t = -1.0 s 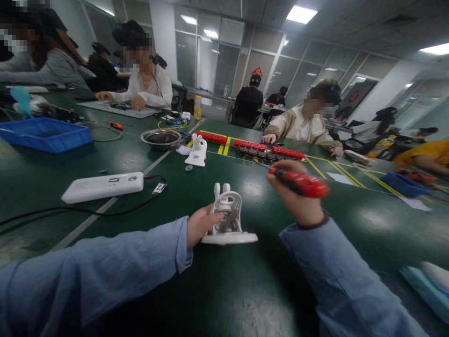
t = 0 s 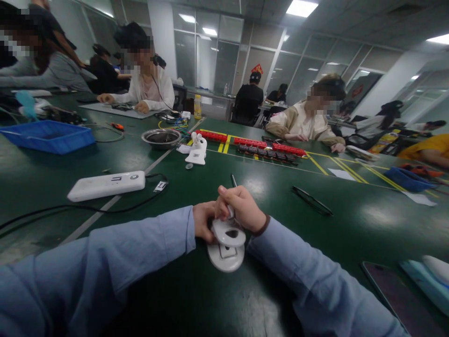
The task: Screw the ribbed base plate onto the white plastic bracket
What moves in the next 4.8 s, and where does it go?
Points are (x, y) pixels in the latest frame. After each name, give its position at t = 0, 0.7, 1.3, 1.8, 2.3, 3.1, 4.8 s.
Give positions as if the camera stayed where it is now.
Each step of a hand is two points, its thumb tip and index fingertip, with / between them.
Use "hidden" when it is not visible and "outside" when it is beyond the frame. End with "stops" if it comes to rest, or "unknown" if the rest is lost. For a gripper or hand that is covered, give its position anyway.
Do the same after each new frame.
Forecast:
white plastic bracket with ribbed base plate: (227, 242) (227, 232) (250, 189) (255, 180) (217, 254) (215, 240) (220, 250)
small white forked hinge piece: (229, 212) (260, 196) hidden hidden (267, 195) (263, 195) (225, 218)
left hand: (219, 239)/(228, 227) (221, 235)/(228, 179) (214, 186)/(235, 193) (225, 209)/(232, 206) unknown
right hand: (216, 187)/(224, 217) (261, 165)/(252, 178) (260, 165)/(253, 164) (268, 163)/(268, 156) (229, 216)/(220, 208) (262, 190)/(263, 188) (223, 192)/(215, 225)

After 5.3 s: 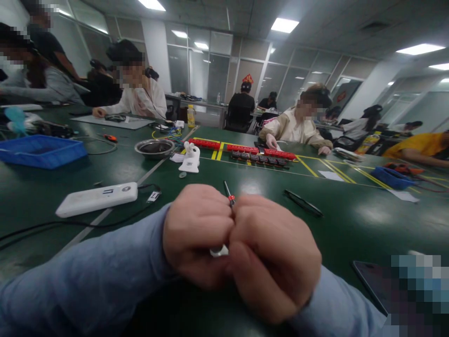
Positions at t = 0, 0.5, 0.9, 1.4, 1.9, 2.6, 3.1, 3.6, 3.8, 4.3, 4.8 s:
red and black screwdriver: (231, 198) (231, 198) (231, 198) (231, 198) (231, 198) (231, 198) (231, 198) (231, 198) (231, 198) (240, 186) hidden
white plastic bracket with ribbed base plate: (220, 251) (220, 251) (220, 251) (213, 255) (212, 222) (214, 223) (213, 221) (212, 243) stops
small white forked hinge piece: (218, 228) (222, 230) (227, 233) (217, 226) (205, 194) (214, 192) (214, 191) hidden hidden hidden hidden
right hand: (238, 239)/(228, 271) (216, 244)/(208, 246) (228, 210)/(237, 223) (265, 190)/(278, 209) (228, 202)/(234, 210) (221, 218)/(219, 221) (222, 213)/(220, 195) (222, 220)/(220, 210) (231, 199)/(236, 193) (247, 179)/(239, 172) (251, 173)/(242, 165)

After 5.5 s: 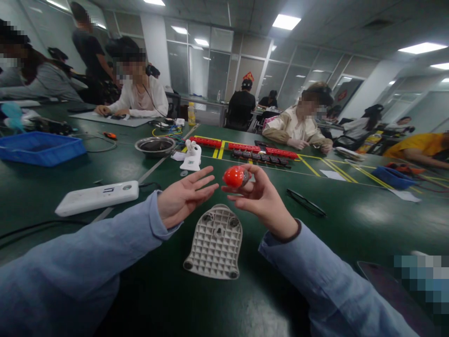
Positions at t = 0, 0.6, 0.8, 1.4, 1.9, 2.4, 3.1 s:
red and black screwdriver: (239, 177) (223, 204) (222, 205) (251, 189) hidden hidden hidden
small metal screw: hidden hidden hidden hidden (217, 201) (219, 210) (218, 211)
left hand: (208, 196)/(210, 167) (213, 227)/(216, 171) (213, 226)/(217, 172) (222, 199)/(225, 212) (218, 203)/(215, 218) (215, 211)/(214, 224) (215, 212)/(213, 225)
right hand: (236, 203)/(242, 171) (224, 221)/(214, 203) (225, 221)/(213, 204) (237, 211)/(240, 188) (315, 154)/(303, 155) (395, 161)/(359, 166) (355, 161)/(333, 162)

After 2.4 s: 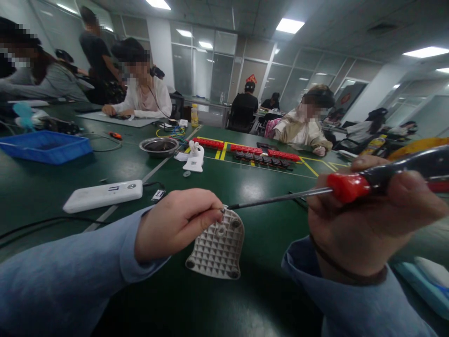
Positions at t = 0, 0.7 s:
red and black screwdriver: (358, 184) (338, 180)
right hand: (396, 165)/(361, 170) (357, 165)/(335, 165)

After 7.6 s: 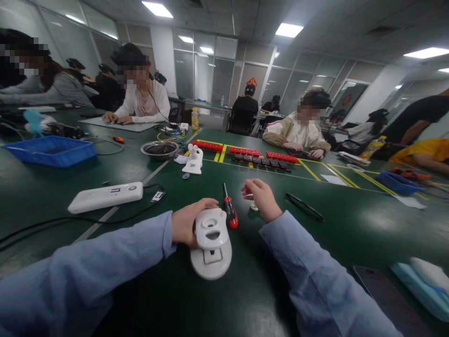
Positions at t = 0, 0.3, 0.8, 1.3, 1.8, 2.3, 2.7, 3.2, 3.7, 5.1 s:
white plastic bracket with ribbed base plate: (211, 242) (222, 222) (222, 205) (236, 188) (205, 250) (207, 257) (208, 265) (206, 265) (203, 268) (213, 244)
small white forked hinge piece: (253, 205) (262, 205) (262, 205) (262, 205) (262, 205) (256, 192) (211, 224) (213, 238) hidden (212, 202)
left hand: (204, 247)/(218, 203) (211, 225)/(221, 176) (212, 207)/(224, 202) (205, 208)/(209, 206) (186, 198)/(190, 196) (195, 262)/(213, 216) (200, 266)/(217, 230) (198, 261)/(205, 238) unknown
right hand: (243, 182)/(241, 188) (224, 191)/(215, 196) (228, 191)/(233, 183) (252, 174)/(250, 170) (210, 226)/(216, 233) (248, 195)/(256, 198) (202, 234)/(206, 217) (204, 246)/(206, 234) (208, 240)/(199, 215) (217, 234)/(216, 237)

